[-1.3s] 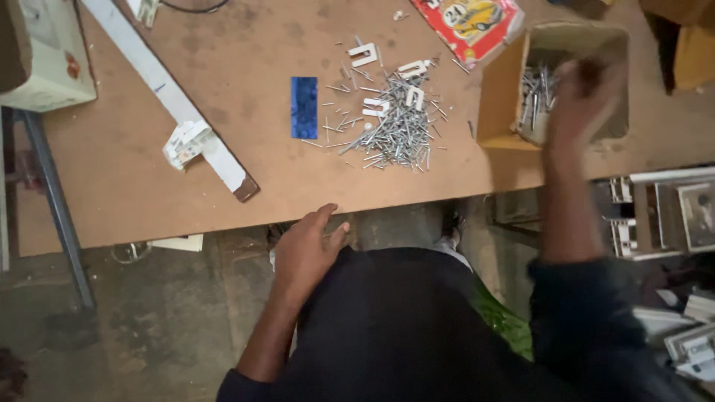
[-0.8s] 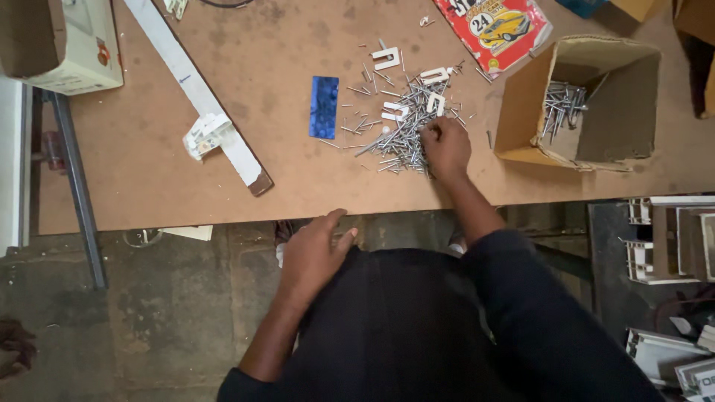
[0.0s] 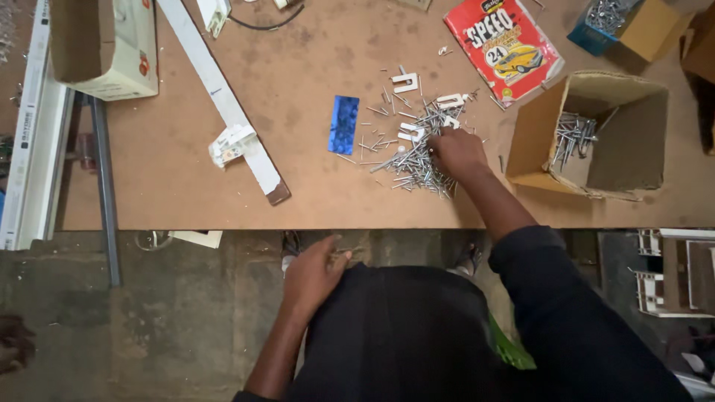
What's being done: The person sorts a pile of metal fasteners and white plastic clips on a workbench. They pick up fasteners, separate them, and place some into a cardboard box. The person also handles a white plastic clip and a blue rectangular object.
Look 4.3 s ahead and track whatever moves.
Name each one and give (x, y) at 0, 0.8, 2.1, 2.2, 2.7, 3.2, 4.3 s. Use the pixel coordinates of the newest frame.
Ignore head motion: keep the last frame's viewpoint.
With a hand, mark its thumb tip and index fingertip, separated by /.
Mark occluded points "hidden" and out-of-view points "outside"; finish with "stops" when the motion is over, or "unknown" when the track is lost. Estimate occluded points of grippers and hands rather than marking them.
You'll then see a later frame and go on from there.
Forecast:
small bunch of long metal fasteners: hidden hidden (431, 231) (428, 226) (420, 230) (412, 239) hidden
left hand: (349, 253)/(336, 235) (399, 184)/(395, 166) (388, 170)/(392, 163) (401, 192)/(404, 186) (412, 259)/(424, 202) (409, 257)/(426, 212) (360, 246)/(353, 219)
right hand: (437, 155)/(434, 150) (439, 173)/(437, 173) (451, 208)/(429, 204) (450, 202)/(425, 199) (439, 204)/(420, 208) (434, 206)/(404, 211) (486, 134)/(493, 121)

